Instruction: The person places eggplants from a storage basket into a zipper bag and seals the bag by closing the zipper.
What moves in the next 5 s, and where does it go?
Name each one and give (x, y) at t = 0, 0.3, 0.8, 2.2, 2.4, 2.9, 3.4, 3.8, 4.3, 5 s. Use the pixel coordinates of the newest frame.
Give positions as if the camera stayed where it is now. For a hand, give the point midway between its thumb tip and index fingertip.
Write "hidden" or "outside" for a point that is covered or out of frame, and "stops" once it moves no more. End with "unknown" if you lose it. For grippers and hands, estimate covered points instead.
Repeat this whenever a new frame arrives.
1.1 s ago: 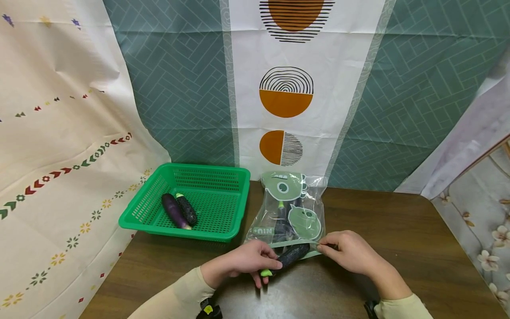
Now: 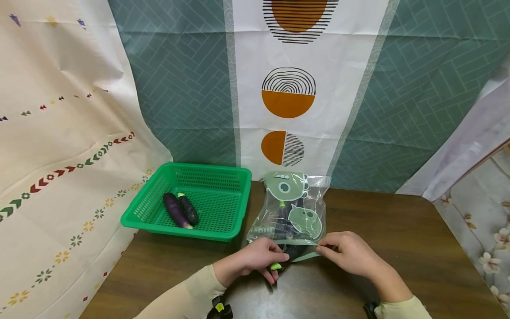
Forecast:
dark eggplant with green stem: (292, 253) (293, 253) (294, 252) (297, 248) (297, 246) (297, 246) (298, 242) (299, 242) (299, 241) (300, 237)
left hand: (286, 262) (288, 262) (286, 267) (290, 274) (289, 275) (289, 274) (292, 271) (291, 271) (293, 271) (296, 264)

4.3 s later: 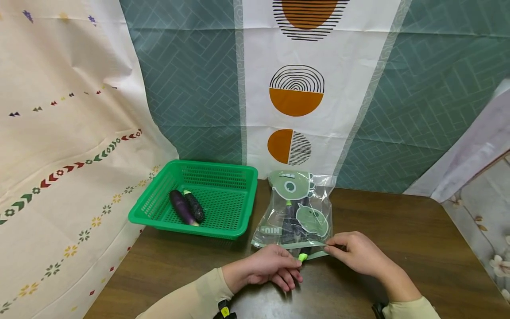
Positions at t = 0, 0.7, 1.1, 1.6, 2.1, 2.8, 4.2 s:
left hand: (299, 271) (303, 264) (302, 260) (303, 262) (300, 265) (299, 266) (229, 190)

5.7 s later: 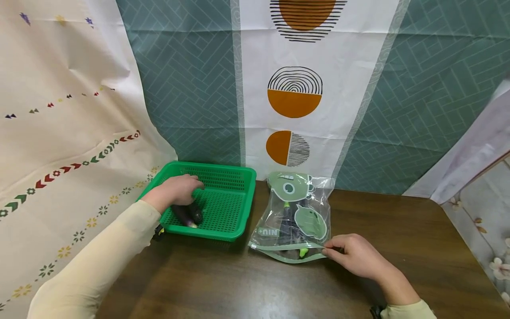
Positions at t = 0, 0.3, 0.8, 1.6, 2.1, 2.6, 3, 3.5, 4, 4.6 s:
dark eggplant with green stem: (194, 212) (194, 212) (195, 209) (198, 207) (202, 203) (205, 198) (209, 192) (211, 190) (214, 187) (213, 183)
left hand: (195, 194) (193, 195) (189, 201) (191, 203) (194, 204) (198, 204) (203, 199) (207, 193) (212, 191) (212, 191)

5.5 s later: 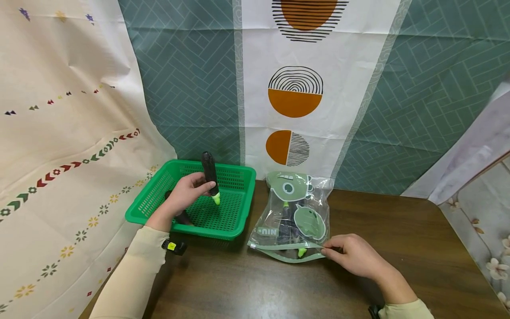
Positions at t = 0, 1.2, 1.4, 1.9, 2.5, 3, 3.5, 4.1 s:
dark eggplant with green stem: (211, 177) (224, 178) (227, 180) (237, 186) (251, 197) (265, 209) (278, 229) (287, 243)
left hand: (212, 183) (225, 183) (229, 182) (237, 186) (251, 195) (265, 207) (279, 226) (285, 242)

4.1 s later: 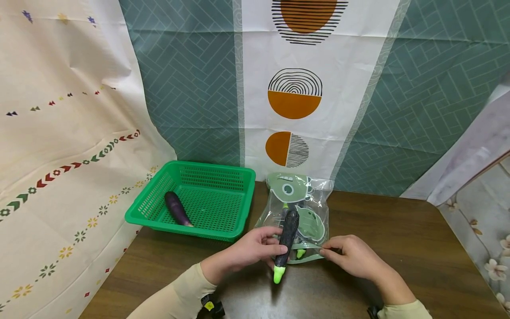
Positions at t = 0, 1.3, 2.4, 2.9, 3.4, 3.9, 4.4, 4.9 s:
dark eggplant with green stem: (286, 244) (291, 262) (293, 264) (296, 263) (298, 261) (299, 260) (300, 256) (302, 251)
left hand: (284, 242) (289, 264) (292, 265) (296, 267) (296, 271) (296, 269) (296, 265) (296, 264)

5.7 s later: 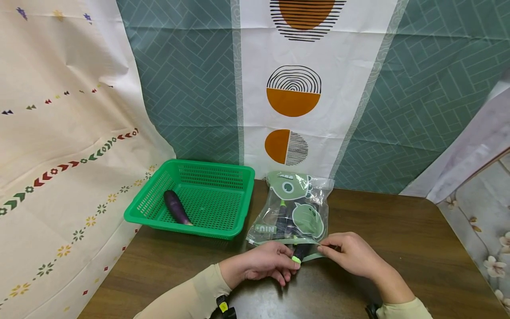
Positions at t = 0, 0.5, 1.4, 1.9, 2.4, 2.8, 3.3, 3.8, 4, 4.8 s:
dark eggplant with green stem: (304, 244) (305, 242) (305, 239) (305, 238) (306, 236) (307, 233) stops
left hand: (297, 268) (295, 267) (297, 269) (297, 265) (299, 263) (302, 257) (303, 257) (301, 263) (300, 262) (281, 237)

